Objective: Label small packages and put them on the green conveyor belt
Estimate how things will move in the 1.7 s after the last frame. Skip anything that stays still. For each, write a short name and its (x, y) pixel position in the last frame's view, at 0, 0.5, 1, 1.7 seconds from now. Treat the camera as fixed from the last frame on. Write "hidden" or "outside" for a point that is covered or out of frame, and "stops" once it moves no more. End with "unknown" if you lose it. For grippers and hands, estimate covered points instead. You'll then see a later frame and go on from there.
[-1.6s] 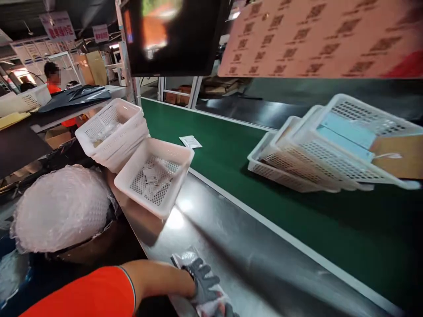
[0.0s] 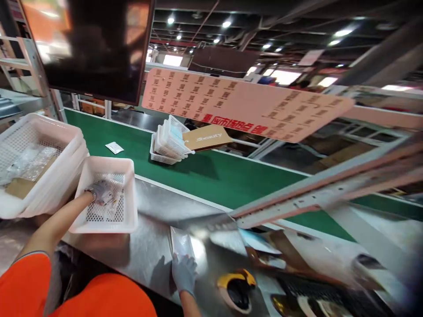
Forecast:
white printed label with yellow corner: hidden hidden (160, 217) (195, 247)

